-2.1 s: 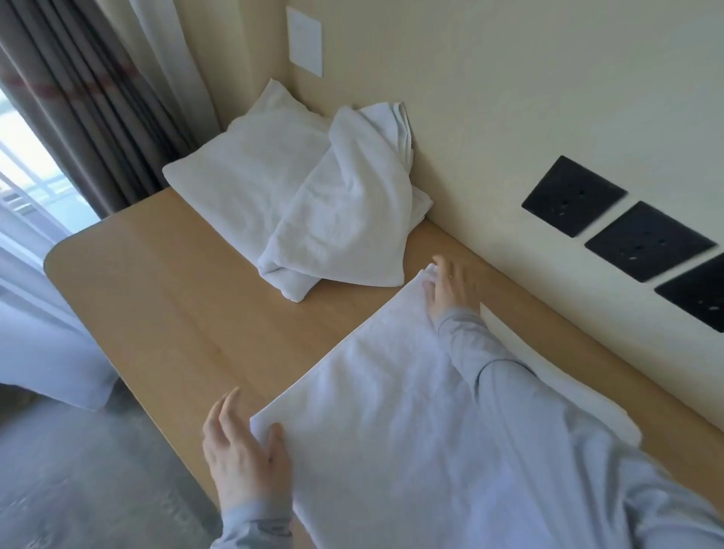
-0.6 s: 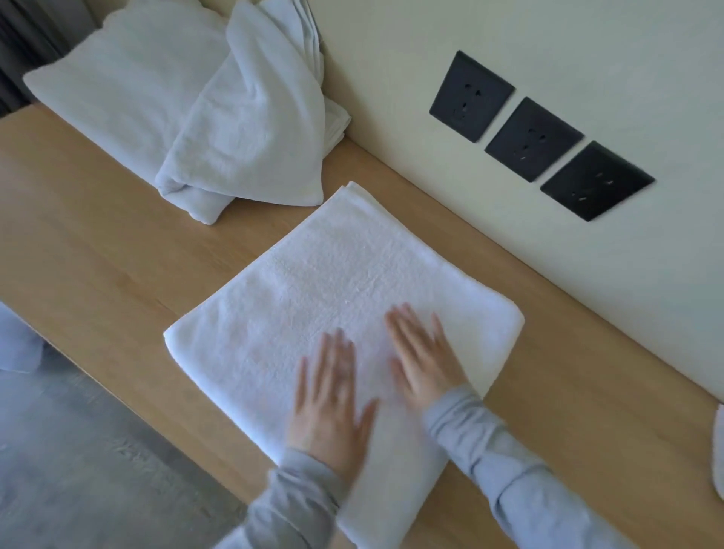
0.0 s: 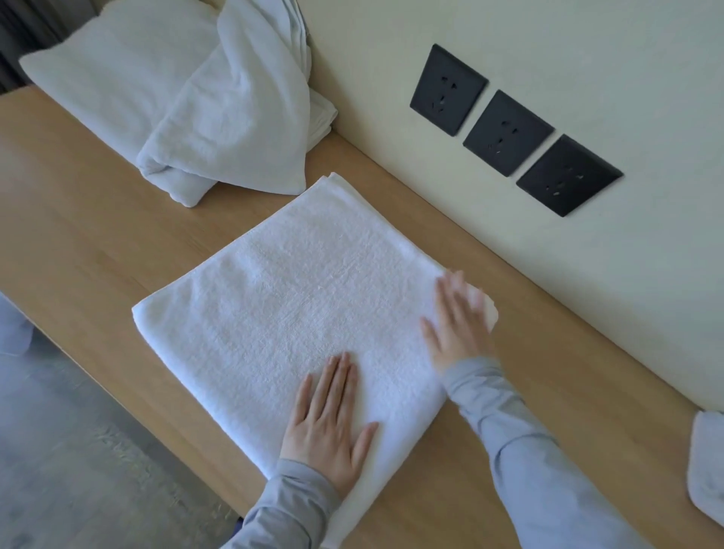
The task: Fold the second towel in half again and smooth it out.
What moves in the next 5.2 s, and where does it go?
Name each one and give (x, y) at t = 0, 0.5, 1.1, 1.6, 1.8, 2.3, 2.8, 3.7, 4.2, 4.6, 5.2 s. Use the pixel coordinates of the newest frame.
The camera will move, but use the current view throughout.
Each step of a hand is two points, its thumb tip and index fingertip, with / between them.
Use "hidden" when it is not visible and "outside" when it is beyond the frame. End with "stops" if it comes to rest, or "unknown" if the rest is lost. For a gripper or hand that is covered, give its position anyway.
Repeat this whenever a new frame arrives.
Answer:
plain white terry towel: (317, 334) (317, 343) (332, 346) (319, 341) (322, 345) (341, 356) (450, 408) (453, 419) (450, 427) (450, 423) (521, 373)
left hand: (371, 416)/(345, 371) (382, 440)/(356, 386) (291, 367)/(247, 325) (248, 364)/(196, 344) (236, 390)/(213, 392) (228, 351)/(217, 364) (400, 310)/(381, 299) (401, 404)/(390, 355) (357, 470)/(371, 401) (277, 447)/(329, 411) (411, 242)/(425, 257)
right hand: (424, 314)/(440, 278) (459, 323)/(463, 290) (321, 356)/(303, 316) (402, 251)/(415, 241) (409, 253)/(422, 260) (433, 259)/(459, 266) (556, 472)/(555, 495) (525, 471)/(542, 443) outside/(499, 496) outside (686, 429)/(693, 434)

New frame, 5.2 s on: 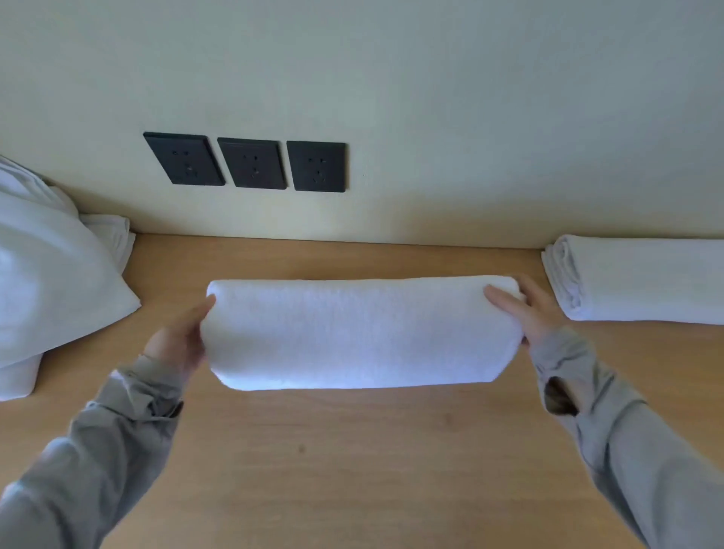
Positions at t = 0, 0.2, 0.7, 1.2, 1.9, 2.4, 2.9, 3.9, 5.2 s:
left hand: (217, 296)/(241, 299) (216, 279)/(223, 296) (243, 269)/(241, 306) (380, 305)/(367, 285) (311, 302)/(297, 270) (255, 337)/(243, 341) (252, 331)/(254, 359) (266, 281)/(226, 275) (256, 278)/(255, 278)
right hand: (484, 290)/(490, 289) (456, 262)/(469, 272) (449, 272)/(451, 287) (452, 260)/(461, 264) (425, 310)/(438, 278) (462, 326)/(485, 339) (470, 326)/(475, 345) (445, 283)/(467, 269) (453, 282)/(461, 281)

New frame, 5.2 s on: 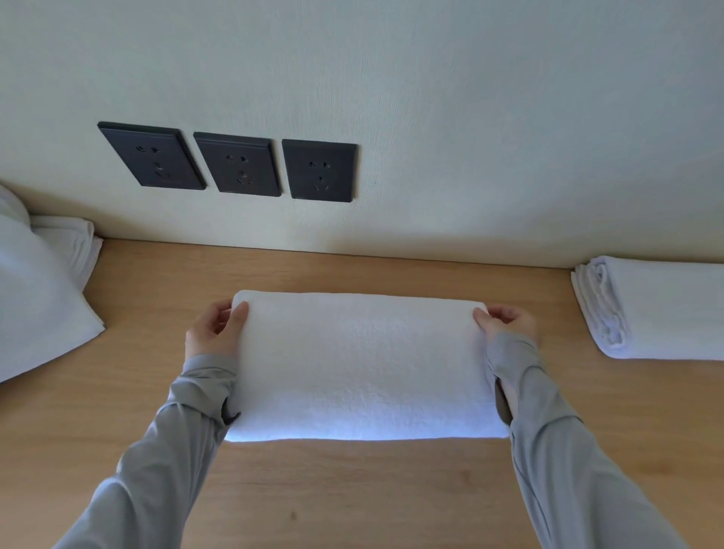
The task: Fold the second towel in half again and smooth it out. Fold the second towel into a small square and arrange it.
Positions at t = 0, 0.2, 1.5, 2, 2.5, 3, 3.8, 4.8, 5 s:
plain white terry towel: (364, 367) (362, 365) (360, 347) (368, 346) (571, 286) (660, 264) (615, 295) (617, 303) (620, 301)
left hand: (242, 302)/(241, 300) (244, 301)/(239, 298) (307, 362)/(311, 381) (321, 362)/(326, 368) (682, 311)/(653, 321) outside outside/(659, 299) (708, 270)/(677, 228) (702, 266)/(679, 225)
right hand: (475, 309)/(483, 308) (475, 309)/(482, 310) (438, 365)/(422, 367) unknown

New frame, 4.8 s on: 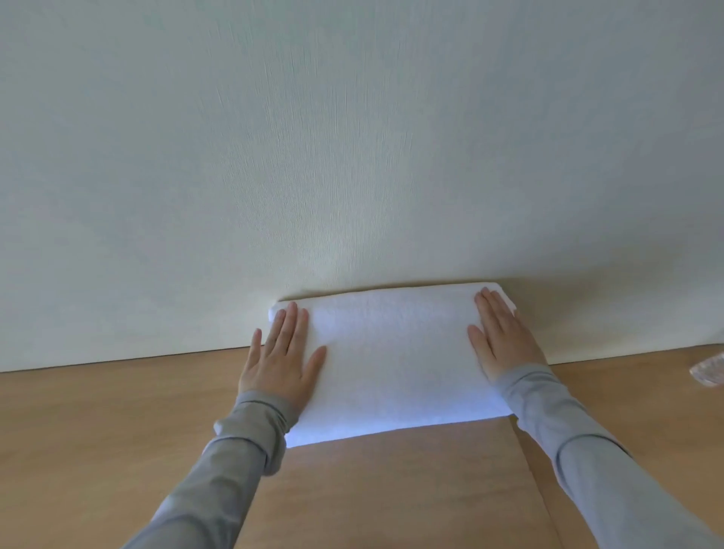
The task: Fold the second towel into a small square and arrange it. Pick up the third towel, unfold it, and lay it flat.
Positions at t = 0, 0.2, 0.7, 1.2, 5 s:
plain white terry towel: (394, 360) (397, 358) (396, 327) stops
left hand: (316, 346)/(296, 305) (318, 341)/(299, 301) (153, 317)/(148, 281) unknown
right hand: (476, 324)/(480, 293) (474, 321)/(480, 289) (305, 289)/(312, 250) outside outside

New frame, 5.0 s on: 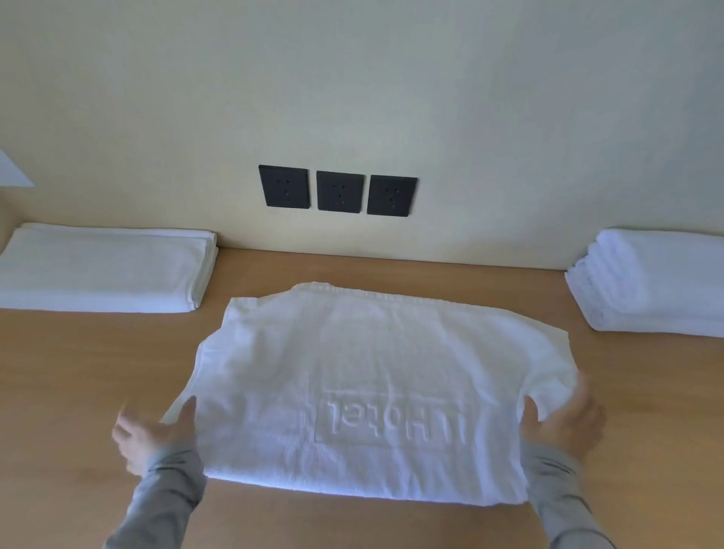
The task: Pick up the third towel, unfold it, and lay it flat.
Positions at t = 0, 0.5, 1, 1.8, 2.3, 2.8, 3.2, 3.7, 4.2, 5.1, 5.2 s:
white towel with embossed Hotel logo: (379, 396) (386, 388) (355, 359) (346, 348) (344, 341) (326, 331) (324, 341) (297, 360) (296, 375) (290, 366) (285, 360)
left hand: (198, 403)/(134, 405) (224, 328)/(205, 333) (247, 319)/(240, 335) (255, 314)/(235, 315) (249, 303)/(247, 296) (252, 266)/(253, 266) (246, 273)/(251, 270) (183, 393)/(178, 410) (168, 432)/(164, 434) (174, 431)/(162, 445) (172, 417)/(155, 429)
right hand: (531, 399)/(577, 383) (323, 386)/(320, 362) (275, 290)/(271, 282) (270, 315)/(254, 298) (243, 299)/(244, 291) (257, 258)/(264, 271) (253, 269)/(249, 261) (261, 242)/(259, 248) (247, 296)/(251, 300) (236, 276)/(230, 274) (236, 251)/(235, 249)

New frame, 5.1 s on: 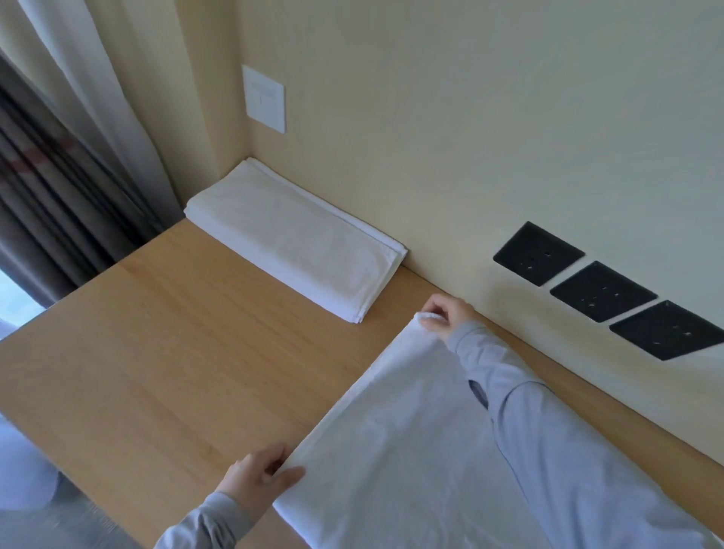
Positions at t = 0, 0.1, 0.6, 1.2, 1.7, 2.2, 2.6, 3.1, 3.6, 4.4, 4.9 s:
white towel with embossed Hotel logo: (458, 481) (466, 481) outside hidden hidden hidden hidden hidden hidden hidden hidden
left hand: (301, 465)/(287, 474) (310, 453)/(293, 460) (626, 238)/(501, 247) unknown
right hand: (423, 320)/(426, 321) (447, 302)/(454, 304) outside unknown

